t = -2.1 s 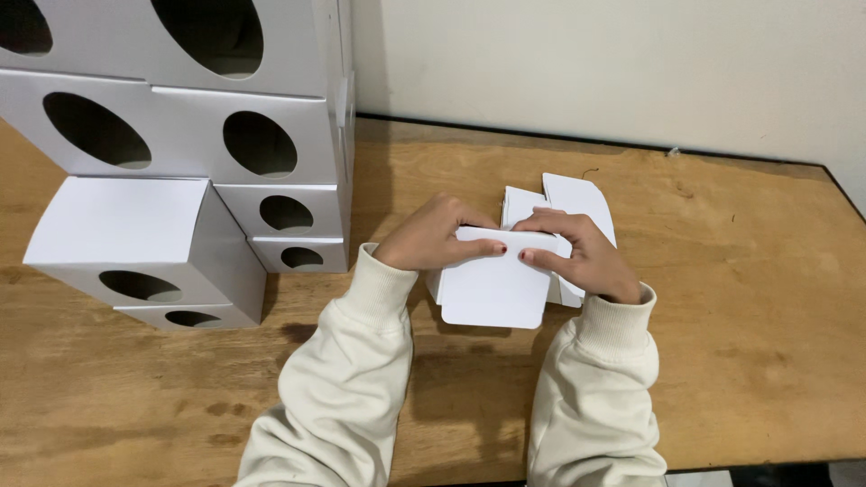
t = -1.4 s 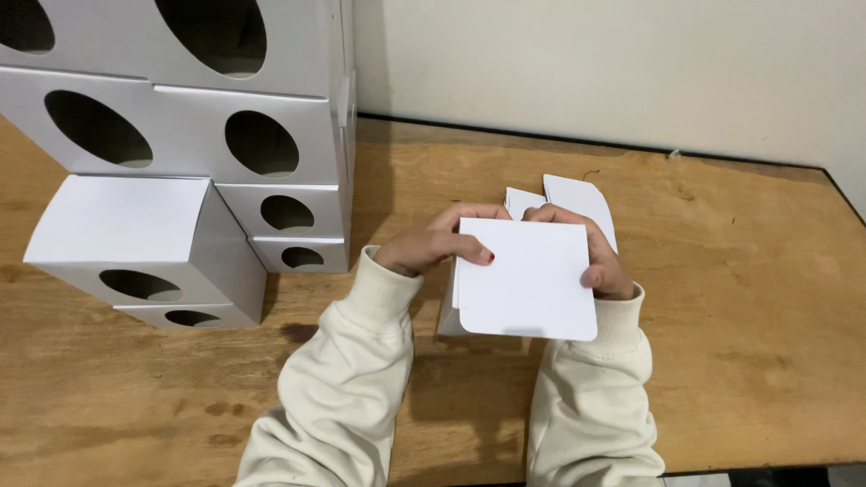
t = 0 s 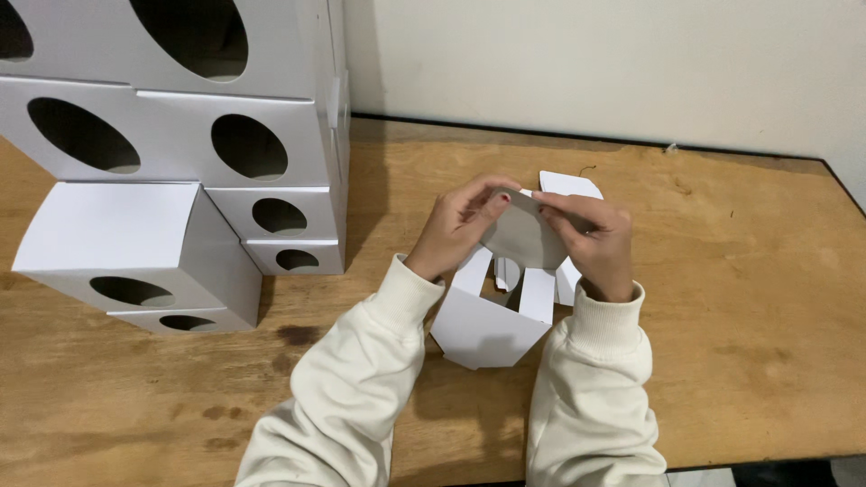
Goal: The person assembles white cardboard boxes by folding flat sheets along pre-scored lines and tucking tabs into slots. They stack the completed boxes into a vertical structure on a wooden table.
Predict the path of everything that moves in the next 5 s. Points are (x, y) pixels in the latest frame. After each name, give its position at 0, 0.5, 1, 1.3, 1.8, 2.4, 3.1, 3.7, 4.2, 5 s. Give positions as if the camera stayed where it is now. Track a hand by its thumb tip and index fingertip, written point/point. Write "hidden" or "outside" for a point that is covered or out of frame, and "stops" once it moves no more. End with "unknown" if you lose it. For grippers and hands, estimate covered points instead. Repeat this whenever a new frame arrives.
white cardboard box with oval window: (497, 298) (497, 310) (497, 292) (533, 193) (525, 198) (500, 223) (510, 239) (501, 238) (481, 240) (464, 243)
left hand: (507, 196)/(520, 182) (506, 216)/(502, 208) (479, 181)/(493, 180) (522, 271)/(480, 130) (509, 261)/(495, 144) (508, 272)/(507, 160) (508, 291)/(545, 188) (507, 290)/(534, 179) (511, 289)/(528, 182) (504, 244)/(466, 155)
right hand: (543, 210)/(539, 198) (515, 219)/(508, 216) (557, 210)/(559, 212) (650, 173)/(638, 182) (583, 204)/(576, 174) (519, 220)/(529, 156) (564, 214)/(556, 203) (536, 201)/(537, 203) (541, 184)/(546, 187) (494, 220)/(476, 186)

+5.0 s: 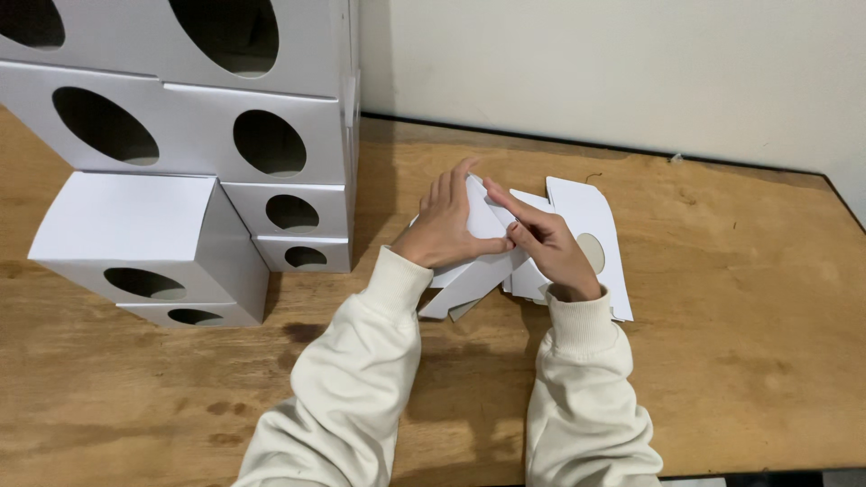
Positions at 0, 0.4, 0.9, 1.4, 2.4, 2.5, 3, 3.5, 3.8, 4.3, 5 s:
white cardboard box with oval window: (474, 246) (482, 253) (503, 204) (508, 203) (514, 185) (515, 182) (505, 189) (482, 232) (480, 249) (483, 248) (476, 247)
left hand: (514, 248)/(478, 158) (516, 252)/(490, 166) (526, 264)/(497, 156) (492, 189)/(486, 130) (424, 202)/(432, 195) (418, 194)/(428, 191) (435, 184)/(444, 158) (459, 184)/(470, 185) (462, 191)/(470, 207) (474, 194)/(481, 205) (469, 201)/(460, 203)
right hand: (506, 225)/(488, 190) (507, 231)/(483, 203) (531, 201)/(555, 161) (533, 200)/(552, 164) (486, 231)/(543, 226) (485, 247)/(554, 234) (517, 230)/(549, 170) (572, 206)/(523, 174) (532, 201)/(508, 212) (538, 195)/(503, 217) (506, 212)/(485, 208)

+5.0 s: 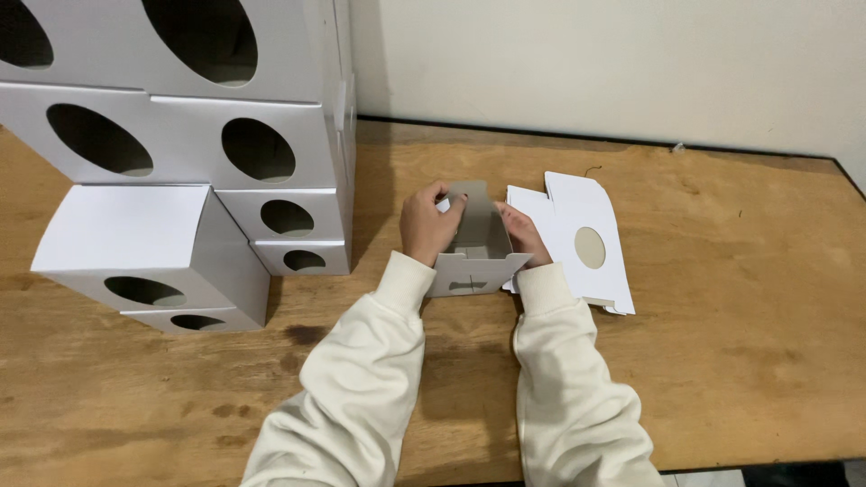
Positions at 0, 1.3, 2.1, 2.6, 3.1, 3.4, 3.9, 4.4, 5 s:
left hand: (465, 200)/(456, 202) (445, 221)/(436, 214) (434, 216)/(427, 214) (435, 205)/(432, 221) (437, 216)/(421, 239) (434, 216)/(422, 232) (428, 238)/(417, 253) (424, 242)/(417, 256) (422, 246)/(418, 255)
right hand: (502, 210)/(482, 207) (483, 228)/(491, 195) (494, 213)/(514, 230) (506, 212)/(510, 237) (505, 228)/(521, 248) (500, 225)/(510, 244) (499, 240)/(522, 260) (509, 250)/(515, 264) (514, 257)/(505, 260)

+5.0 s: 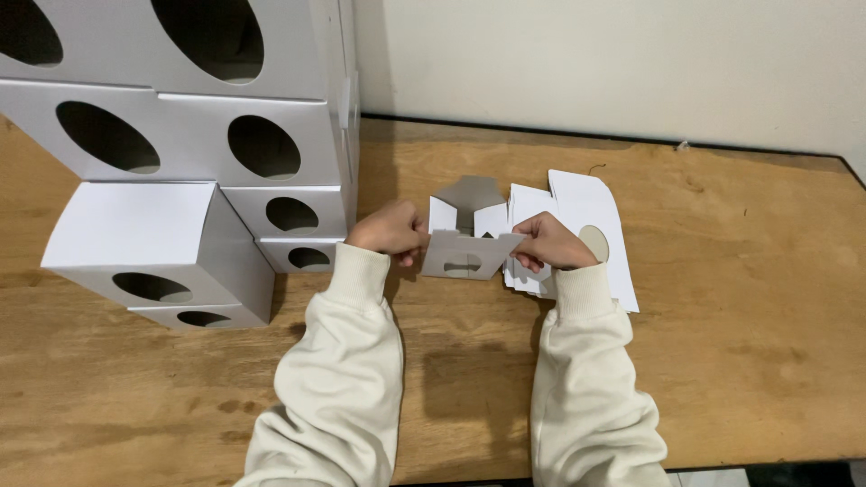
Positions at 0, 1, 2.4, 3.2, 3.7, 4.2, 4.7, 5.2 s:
left hand: (425, 244)/(420, 253) (446, 239)/(451, 232) (458, 251)/(453, 250) (440, 235)/(436, 230) (434, 234)/(433, 233) (443, 226)/(440, 220) (440, 219)/(430, 234) (458, 194)/(456, 192)
right hand: (516, 255)/(507, 258) (493, 250)/(489, 237) (467, 249)/(470, 248) (506, 233)/(502, 227) (507, 238)/(508, 238) (507, 211)/(514, 208) (509, 198)/(494, 196) (499, 217)/(498, 229)

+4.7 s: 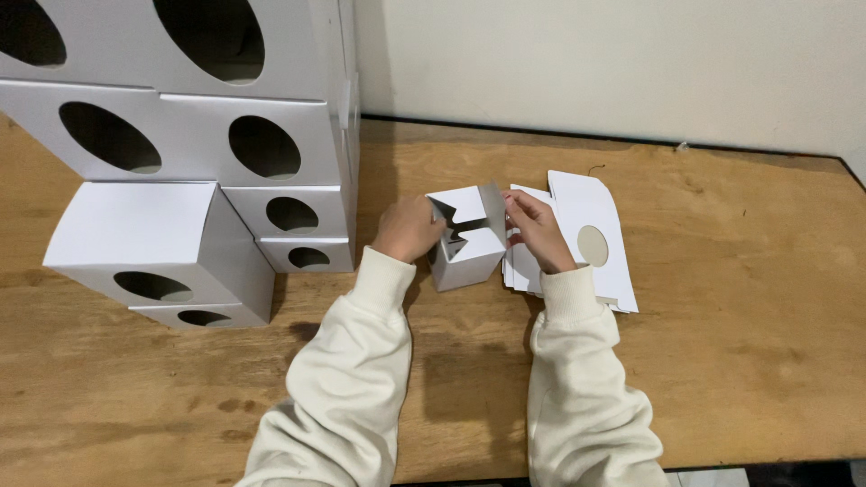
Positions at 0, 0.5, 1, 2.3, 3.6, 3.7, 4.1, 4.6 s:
white cardboard box with oval window: (467, 237) (470, 219) (471, 212) (472, 219) (457, 230) (456, 231) (482, 201) (483, 213)
left hand: (440, 219)/(430, 235) (458, 194)/(456, 193) (449, 231)/(456, 208) (455, 225)/(452, 231) (448, 253)/(442, 197) (445, 250)/(440, 195) (464, 217)/(454, 164) (461, 207)/(450, 166)
right hand: (509, 198)/(494, 197) (499, 217)/(498, 230) (502, 217)/(510, 186) (499, 231)/(502, 233) (494, 232)/(506, 208) (498, 231)/(506, 210) (497, 200)/(510, 171) (490, 222)/(515, 171)

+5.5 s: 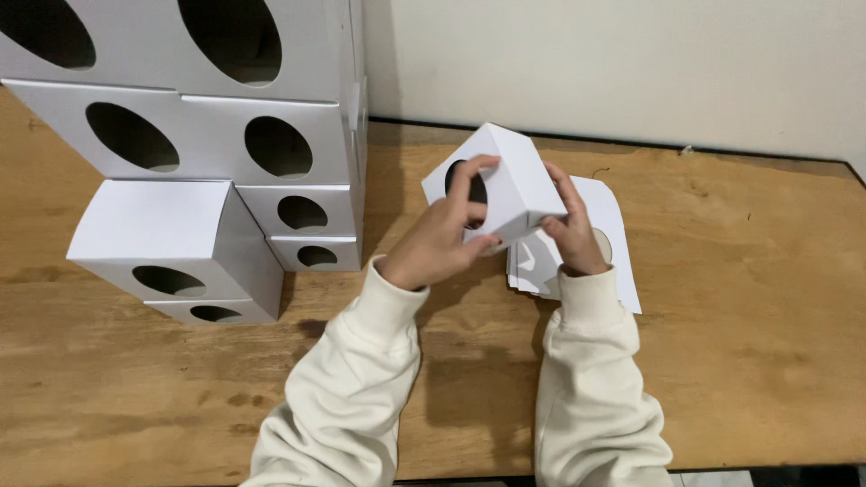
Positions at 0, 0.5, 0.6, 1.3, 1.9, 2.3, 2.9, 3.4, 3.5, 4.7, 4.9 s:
white cardboard box with oval window: (495, 188) (540, 179) (528, 173) (82, 180) (115, 169) (120, 174) (138, 174) stops
flat white cardboard box blank: (574, 248) (574, 248) (574, 248) (574, 248) (574, 248) (574, 248) (574, 248) (556, 219) (557, 218) (583, 164) (575, 152)
left hand: (494, 244)/(496, 164) (538, 265)/(552, 238) (474, 243)/(448, 198) (31, 234)/outside (130, 258)/(45, 180) (133, 259)/(67, 190) (419, 256)/(396, 208) (532, 208)/(515, 193) (525, 213)/(513, 200) (542, 182)/(545, 147) (514, 177)/(518, 149)
right hand: (545, 219)/(545, 158) (570, 242)/(636, 155) (550, 248)/(619, 156) (161, 257)/(176, 171) (178, 253)/(198, 171) (193, 255)/(214, 186) (466, 221)/(496, 174) (580, 212)/(589, 199) (578, 218)/(587, 206) (576, 181)/(605, 151) (539, 193)/(572, 177)

